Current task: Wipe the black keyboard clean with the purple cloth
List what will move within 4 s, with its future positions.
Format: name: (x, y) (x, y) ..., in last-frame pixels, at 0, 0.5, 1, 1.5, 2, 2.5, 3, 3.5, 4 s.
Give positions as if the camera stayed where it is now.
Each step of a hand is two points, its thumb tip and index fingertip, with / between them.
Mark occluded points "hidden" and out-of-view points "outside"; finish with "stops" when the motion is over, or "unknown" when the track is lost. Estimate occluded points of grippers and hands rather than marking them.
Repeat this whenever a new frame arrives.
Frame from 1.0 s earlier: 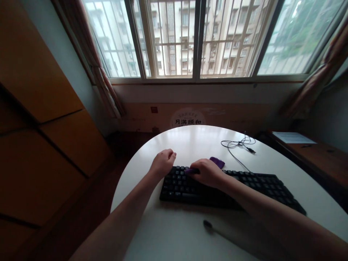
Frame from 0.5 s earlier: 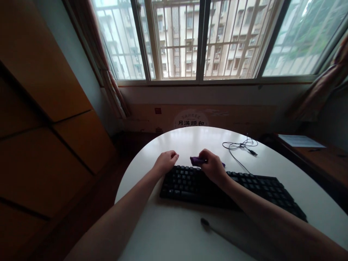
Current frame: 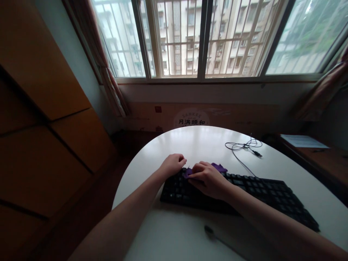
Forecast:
purple cloth: (204, 171) (199, 172) (201, 173) (198, 168) (200, 174) (200, 173) (223, 154) (252, 138) (220, 185)
right hand: (190, 182)/(188, 182) (191, 183)/(186, 183) (191, 181)/(186, 180) (197, 172)/(195, 176) (196, 181)/(196, 185) (196, 176)/(194, 180) (224, 138)/(223, 142) (258, 116)/(256, 122) (204, 161)/(206, 164)

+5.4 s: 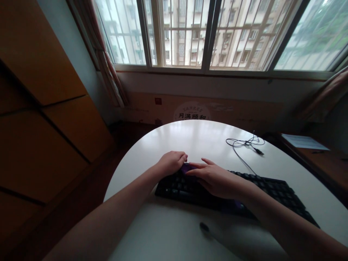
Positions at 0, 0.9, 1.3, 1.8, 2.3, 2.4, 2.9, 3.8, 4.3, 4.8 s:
purple cloth: (209, 186) (208, 182) (209, 184) (215, 187) (223, 187) (221, 188) (223, 187) (232, 176) (215, 174) (220, 175)
left hand: (187, 157)/(186, 163) (188, 159)/(186, 164) (187, 159)/(186, 164) (187, 157)/(188, 161) (213, 174)/(215, 166) (216, 175)/(217, 173) (220, 179)/(221, 176) (196, 169)/(199, 167) (196, 169)/(198, 166) (196, 167)/(198, 164)
right hand: (201, 179)/(185, 176) (207, 180)/(190, 180) (206, 179)/(192, 180) (207, 172)/(195, 170) (222, 175)/(212, 162) (223, 179)/(215, 164) (226, 180)/(223, 175) (207, 182)/(199, 177) (208, 183)/(201, 181) (207, 183)/(199, 181)

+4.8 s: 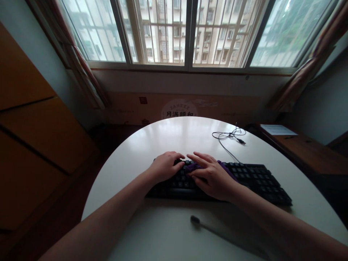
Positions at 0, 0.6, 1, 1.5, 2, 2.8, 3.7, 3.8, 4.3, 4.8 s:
purple cloth: (207, 168) (216, 167) (225, 168) (216, 168) (222, 165) (223, 165) (225, 168) (226, 168) hidden hidden
left hand: (184, 164)/(186, 160) (183, 163)/(186, 158) (183, 163)/(185, 157) (185, 166)/(187, 159) (187, 170)/(189, 161) stops
right hand: (195, 178)/(188, 177) (195, 178)/(187, 177) (195, 176)/(191, 176) (216, 169)/(208, 165) (197, 177)/(192, 174) (196, 173)/(193, 176) (194, 172)/(191, 174) (196, 170)/(193, 172) (201, 172)/(198, 172) (200, 172)/(196, 174)

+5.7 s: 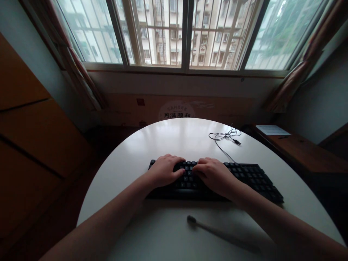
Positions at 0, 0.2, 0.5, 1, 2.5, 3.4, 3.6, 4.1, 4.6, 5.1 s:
purple cloth: hidden hidden (226, 183) (231, 194) (236, 191) (212, 169) (212, 170) (213, 170) (237, 189) (240, 196)
right hand: (197, 172)/(195, 176) (197, 175)/(195, 178) (215, 173)/(211, 177) (208, 173)/(205, 175) (213, 175)/(211, 175) (207, 170)/(198, 150) (208, 171)/(199, 151) (208, 171)/(200, 153) (221, 171)/(216, 172) (214, 174)/(210, 177)

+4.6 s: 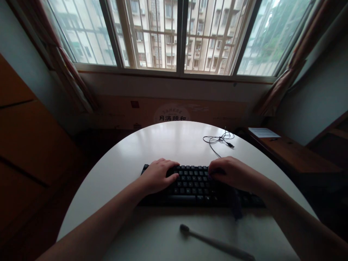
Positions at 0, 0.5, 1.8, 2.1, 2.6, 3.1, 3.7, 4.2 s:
purple cloth: (231, 194) (234, 201) (236, 206) (236, 205) (233, 197) (227, 193) stops
right hand: (215, 175)/(210, 177) (209, 179)/(204, 181) (213, 178)/(209, 179) (215, 179)/(211, 182) (215, 172)/(214, 173) (216, 185)/(214, 181) (214, 182)/(209, 180) (213, 180)/(208, 180)

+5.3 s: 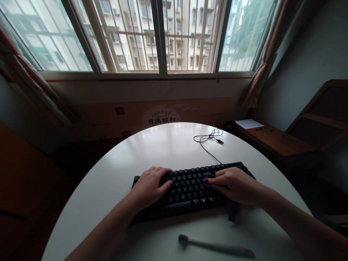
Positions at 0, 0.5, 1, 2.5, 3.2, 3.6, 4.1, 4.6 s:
purple cloth: (226, 199) (228, 199) (231, 199) (231, 182) (234, 181) (258, 182) (257, 182) (232, 182)
right hand: (214, 186)/(207, 185) (215, 185)/(209, 184) (220, 182)/(215, 184) (227, 185)/(219, 183) (224, 188)/(215, 176) (219, 188)/(213, 180) (219, 185)/(213, 179) (229, 184)/(222, 181)

